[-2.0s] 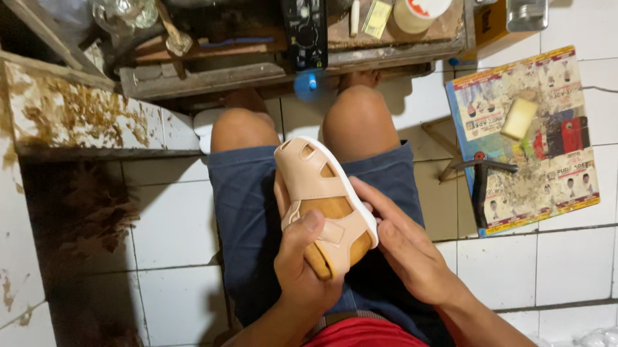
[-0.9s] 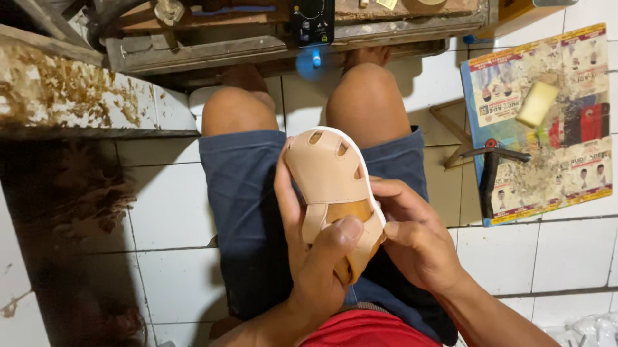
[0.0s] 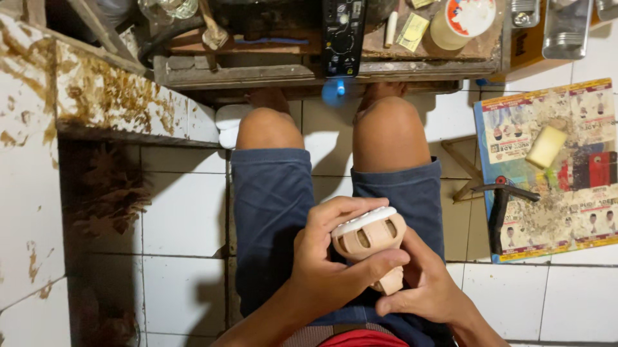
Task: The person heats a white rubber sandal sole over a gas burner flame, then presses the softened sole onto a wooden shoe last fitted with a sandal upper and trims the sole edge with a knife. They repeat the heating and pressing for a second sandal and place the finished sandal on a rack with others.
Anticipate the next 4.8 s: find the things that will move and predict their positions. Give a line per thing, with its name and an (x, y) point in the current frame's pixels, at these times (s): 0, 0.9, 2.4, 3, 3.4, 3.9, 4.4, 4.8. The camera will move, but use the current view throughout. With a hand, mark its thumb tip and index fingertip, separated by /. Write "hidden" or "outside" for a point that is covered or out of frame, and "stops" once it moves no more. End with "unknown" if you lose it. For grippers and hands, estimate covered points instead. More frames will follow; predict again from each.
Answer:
beige sandal with white sole on a wooden last: (372, 243) (393, 236) (478, 197) (555, 214) (557, 209) (538, 125) (432, 185) (460, 192)
left hand: (398, 262)/(361, 206) (341, 203)/(376, 174) (403, 262)/(387, 187) (375, 225)/(377, 201) (373, 220)/(378, 201) (404, 192)/(407, 175) (459, 205)/(460, 160) (461, 248)/(469, 189)
right hand: (384, 311)/(380, 225) (438, 295)/(385, 226) (527, 234)/(503, 206) (573, 223)/(609, 223) (567, 211)/(557, 213) (552, 163)/(527, 135) (476, 200)/(488, 143) (468, 212)/(459, 160)

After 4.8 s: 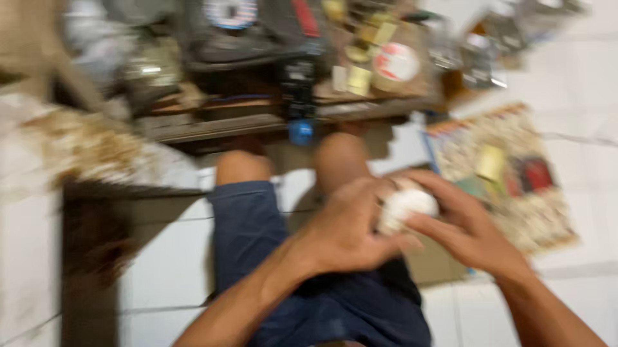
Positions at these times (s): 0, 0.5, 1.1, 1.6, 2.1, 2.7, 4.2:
beige sandal with white sole on a wooden last: (406, 207) (242, 265) outside outside stops
beige sandal upper on a wooden last: hidden hidden outside outside outside (316, 115) (328, 98)
left hand: (405, 253)/(404, 202) (227, 300)/(225, 235) outside outside unknown
right hand: (405, 220)/(394, 179) (285, 213)/(263, 193) (308, 179)/(305, 166) (307, 198)/(305, 179) (286, 192)/(278, 148) (343, 72)/(307, 89) (352, 69)/(314, 74)

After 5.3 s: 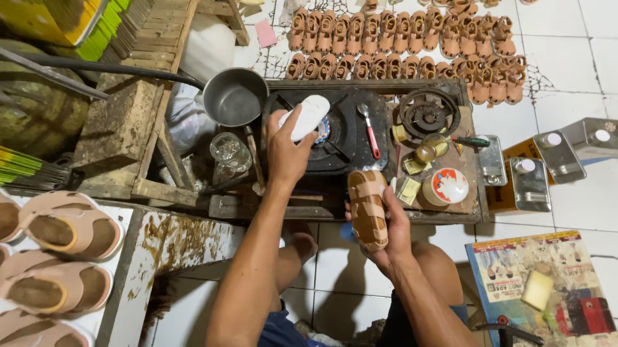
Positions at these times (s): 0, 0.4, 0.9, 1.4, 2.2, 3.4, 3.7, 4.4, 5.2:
beige sandal upper on a wooden last: (368, 208) (367, 211) (385, 200) (357, 128) (353, 134) (291, 95) (324, 121) (341, 128) (358, 135)
white rubber sole: (304, 118) (275, 129) (315, 123) (265, 129) (300, 120) (267, 136) (271, 139) (267, 142) (306, 124)
left hand: (314, 137)/(297, 106) (284, 125)/(262, 113) (316, 139)/(294, 108) (264, 125)/(262, 117) (308, 127)/(272, 102) (251, 129)/(253, 118) (255, 132)/(257, 122) (260, 140)/(261, 130) (318, 141)/(300, 113)
right hand: (391, 187)/(360, 188) (390, 191)/(360, 191) (400, 180)/(378, 181) (365, 113)/(360, 120) (365, 114)/(351, 116) (293, 102)/(301, 84) (318, 129)/(324, 110) (335, 121)/(342, 113) (361, 120)/(357, 127)

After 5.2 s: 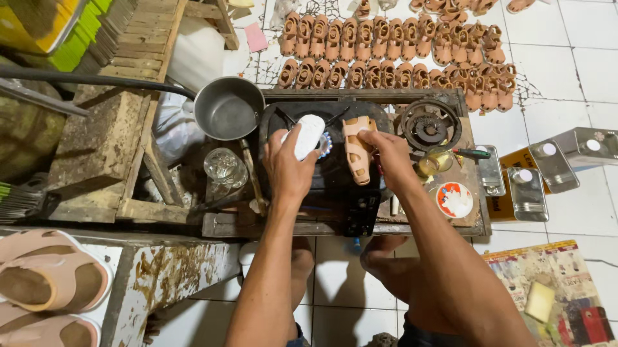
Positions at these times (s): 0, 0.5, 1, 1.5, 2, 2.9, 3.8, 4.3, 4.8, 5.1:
beige sandal upper on a wooden last: (358, 147) (283, 105) (274, 106) (412, 206) outside outside outside outside outside outside
white rubber sole: (305, 137) (226, 136) (217, 162) (286, 194) (346, 345) outside outside outside outside outside
left hand: (317, 154)/(298, 126) (236, 145)/(225, 134) (197, 160)/(191, 145) (236, 189)/(270, 160) (304, 324)/(336, 286) outside/(361, 337) outside outside outside outside
right hand: (362, 133)/(357, 139) (278, 111)/(289, 94) (270, 113)/(279, 98) (432, 192)/(401, 184) outside/(405, 311) outside outside outside outside outside

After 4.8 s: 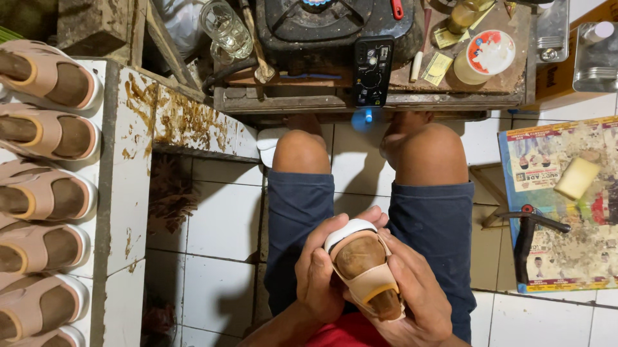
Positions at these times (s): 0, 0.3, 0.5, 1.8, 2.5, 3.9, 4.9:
beige sandal upper on a wooden last: (367, 274) (368, 274) (369, 272) (412, 296) (387, 318) (372, 303) (380, 149)
white rubber sole: (349, 229) (348, 229) (350, 228) (401, 255) (379, 272) (384, 268) (378, 165)
left hand: (316, 255)/(343, 218) (316, 255)/(344, 218) (317, 255)/(345, 220) (361, 301)/(383, 252) (353, 280)/(381, 270) (365, 300)/(373, 260) (400, 173)/(390, 130)
right hand: (343, 291)/(390, 253) (341, 292)/(388, 253) (345, 292)/(392, 250) (424, 310)/(412, 297) (397, 319)/(401, 277) (396, 332)/(370, 270) (403, 172)/(404, 151)

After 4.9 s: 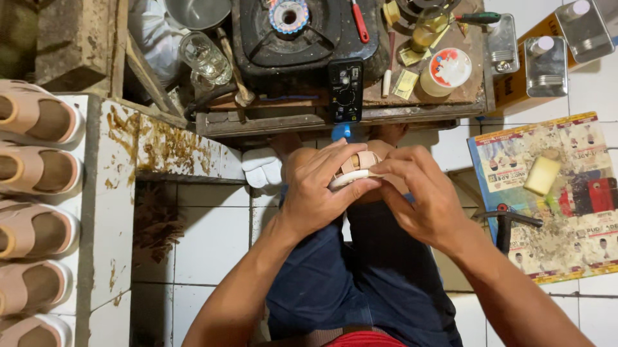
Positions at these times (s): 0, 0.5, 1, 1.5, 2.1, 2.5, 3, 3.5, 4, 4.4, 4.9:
beige sandal upper on a wooden last: (355, 164) (353, 211) (346, 271) (352, 276) (363, 279) (384, 306) (355, 256) (356, 260) (357, 261) (353, 254) (354, 249)
white rubber sole: (354, 178) (381, 239) (368, 260) (369, 254) (382, 254) (382, 266) (377, 249) (378, 253) (381, 258) (378, 252) (379, 245)
dark metal cobbler's hammer: (504, 227) (504, 227) (504, 227) (504, 227) (504, 227) (508, 235) (470, 242) (451, 252) (457, 275) (463, 296) (461, 302)
left hand: (376, 184)/(362, 145) (384, 257)/(375, 217) (330, 264)/(341, 215) (354, 280)/(355, 234) (391, 295)/(367, 240) (420, 328)/(370, 284) (342, 243)/(357, 208) (354, 252)/(367, 222) (345, 250)/(364, 221) (341, 245)/(358, 215) (329, 224)/(346, 202)
right hand: (379, 183)/(377, 164) (394, 220)/(357, 240) (379, 265)/(373, 226) (384, 258)/(372, 235) (400, 282)/(394, 250) (490, 231)/(514, 200) (461, 222)/(430, 215) (410, 255)/(392, 241) (414, 282)/(395, 265) (422, 299)/(403, 283) (437, 306)/(410, 287)

